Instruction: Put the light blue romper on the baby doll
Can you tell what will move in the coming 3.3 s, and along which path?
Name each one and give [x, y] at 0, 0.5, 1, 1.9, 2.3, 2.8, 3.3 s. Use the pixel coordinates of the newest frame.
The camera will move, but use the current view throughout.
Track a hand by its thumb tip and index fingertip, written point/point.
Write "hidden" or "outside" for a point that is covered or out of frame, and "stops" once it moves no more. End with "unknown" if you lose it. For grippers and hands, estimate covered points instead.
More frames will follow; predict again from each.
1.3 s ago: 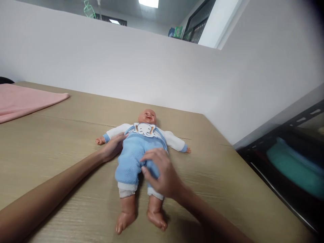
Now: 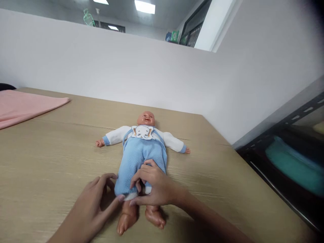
baby doll in white shirt: [143, 154] [143, 154] [143, 154] [148, 147] [144, 149] [143, 151] [143, 149]
left hand: [120, 192]/[118, 181] [132, 135]/[128, 137] [128, 132]/[129, 136] [123, 143]/[126, 141] [119, 130]/[121, 131] [121, 128]/[119, 134] [122, 129]/[121, 132]
right hand: [128, 207]/[132, 189] [133, 188]/[134, 184] [126, 128]/[123, 127] [132, 127]/[125, 124] [132, 127]/[125, 125] [126, 135]/[126, 129] [129, 135]/[131, 130]

